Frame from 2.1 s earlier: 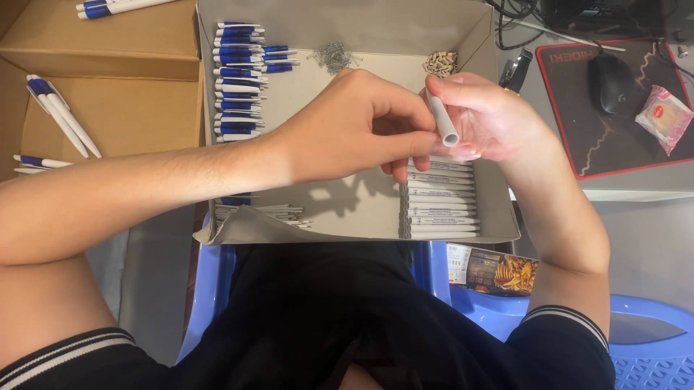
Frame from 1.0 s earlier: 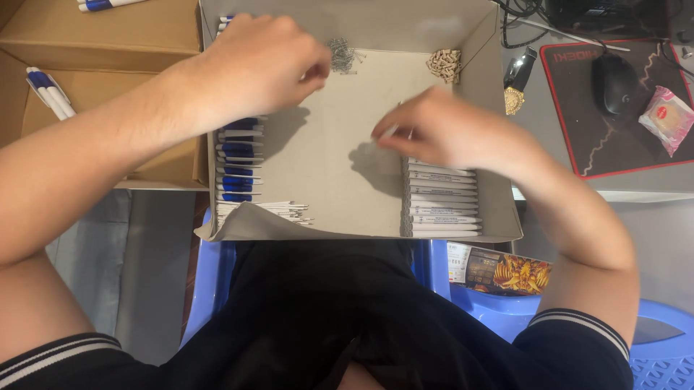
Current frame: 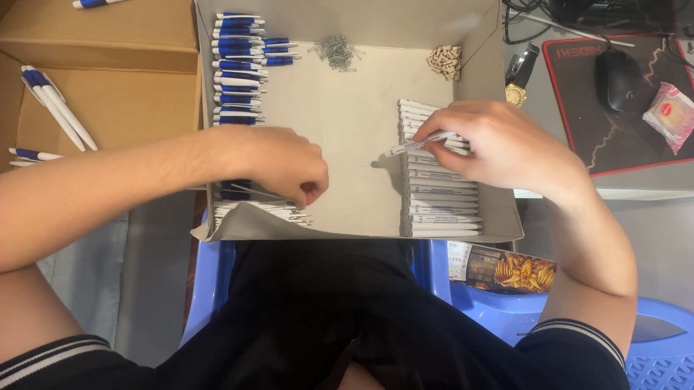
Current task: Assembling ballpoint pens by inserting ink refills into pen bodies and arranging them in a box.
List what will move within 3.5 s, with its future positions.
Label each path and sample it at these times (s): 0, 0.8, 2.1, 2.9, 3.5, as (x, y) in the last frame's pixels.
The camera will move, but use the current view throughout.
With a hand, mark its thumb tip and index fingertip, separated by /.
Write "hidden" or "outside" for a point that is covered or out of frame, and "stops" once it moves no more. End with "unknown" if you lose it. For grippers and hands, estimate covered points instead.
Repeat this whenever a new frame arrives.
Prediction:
white printed pen barrel: (427, 141) (419, 140) (411, 148) (433, 170) hidden
thin white ink refill: (260, 194) (314, 167) hidden hidden (327, 161)
left hand: (298, 206)/(298, 203) (303, 163)/(307, 168) (262, 183)/(250, 203) (294, 196)/(288, 211) (322, 172)/(322, 179)
right hand: (429, 144)/(422, 143) (426, 146)/(420, 142) (416, 147)/(412, 145) (436, 175)/(438, 170) (447, 208)/(441, 201)

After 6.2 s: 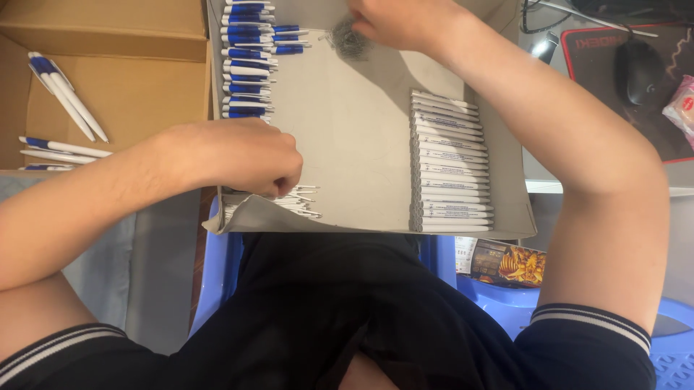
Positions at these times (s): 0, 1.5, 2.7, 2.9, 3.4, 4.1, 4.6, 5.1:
assembled white and blue ballpoint pen: (74, 97) (112, 89) (134, 3) (295, 97) (370, 167) (378, 171) (384, 165) (383, 168)
left hand: (247, 174)/(260, 173) (110, 77)/(107, 97) (94, 13)/(99, 3) (246, 95)/(262, 86) (325, 168)/(351, 154) (344, 180)/(360, 165) (335, 171)/(351, 157) (337, 173)/(351, 165)
right hand: (359, 30)/(375, 20) (428, 192)/(420, 184) (430, 191)/(419, 182) (431, 191)/(422, 182) (429, 190)/(421, 172) (434, 168)/(444, 181) (443, 153)/(469, 187) (440, 159)/(464, 187)

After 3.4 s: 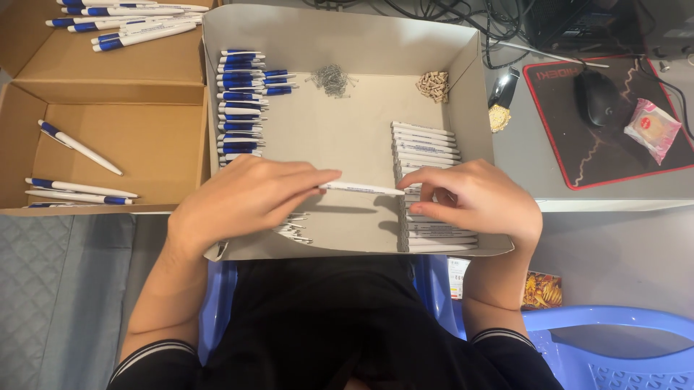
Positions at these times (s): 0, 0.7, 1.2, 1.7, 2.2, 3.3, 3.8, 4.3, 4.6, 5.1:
assembled white and blue ballpoint pen: (352, 187) (360, 191) (365, 185) (364, 188) (365, 191) (364, 187) (364, 187) (366, 185) stops
left hand: (314, 192)/(338, 178) (332, 203)/(347, 188) (324, 195)/(339, 182) (326, 197)/(339, 189) (327, 198)/(337, 195) (324, 190)/(326, 201) (325, 189)/(327, 202) (327, 188)/(325, 205) (327, 182)/(335, 193) (326, 195)/(334, 178)
right hand: (413, 209)/(405, 193) (416, 189)/(426, 200) (423, 175)/(449, 205) (420, 180)/(445, 205) (421, 179)/(442, 200) (417, 180)/(427, 199) (418, 180)/(427, 198) (417, 178)/(425, 195) (418, 173)/(427, 191) (420, 172)/(427, 194)

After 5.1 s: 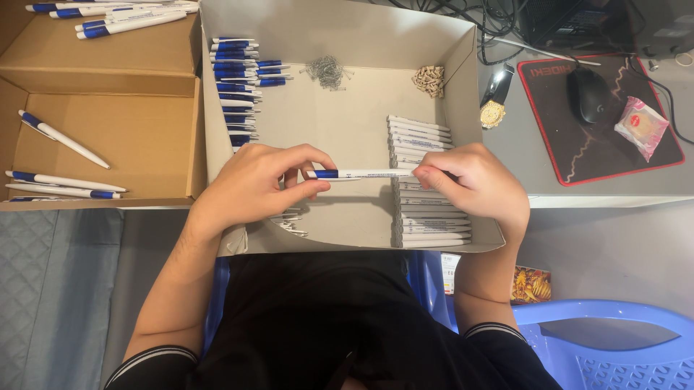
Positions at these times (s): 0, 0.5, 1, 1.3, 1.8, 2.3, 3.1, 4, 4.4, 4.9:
left hand: (322, 188)/(330, 171) (324, 186)/(331, 178) (322, 181)/(330, 184) (323, 179)/(329, 187) (324, 181)/(332, 184) (322, 187)/(328, 170) (324, 190)/(322, 176) (323, 185)/(326, 189) stops

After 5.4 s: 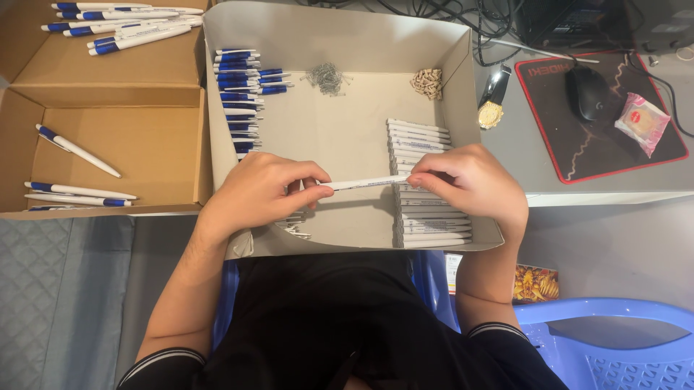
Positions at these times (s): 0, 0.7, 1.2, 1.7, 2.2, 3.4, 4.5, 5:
left hand: (323, 189)/(326, 192) (322, 190)/(325, 191) (322, 190)/(325, 191) (322, 190)/(326, 190) (322, 190)/(326, 189) (324, 188)/(331, 184) (321, 187)/(328, 174) (320, 187)/(325, 178)

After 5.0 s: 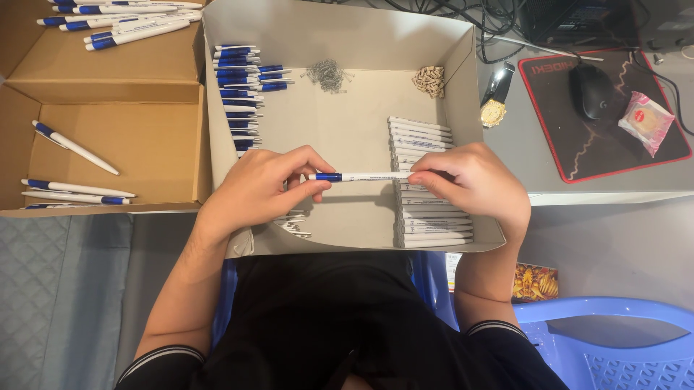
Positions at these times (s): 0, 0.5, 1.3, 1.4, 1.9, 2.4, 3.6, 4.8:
left hand: (321, 186)/(326, 177) (326, 184)/(327, 179) (323, 172)/(315, 194) (322, 172)/(323, 188) (324, 189)/(332, 174) (323, 187)/(332, 178) (323, 173)/(315, 198) (324, 186)/(337, 184)

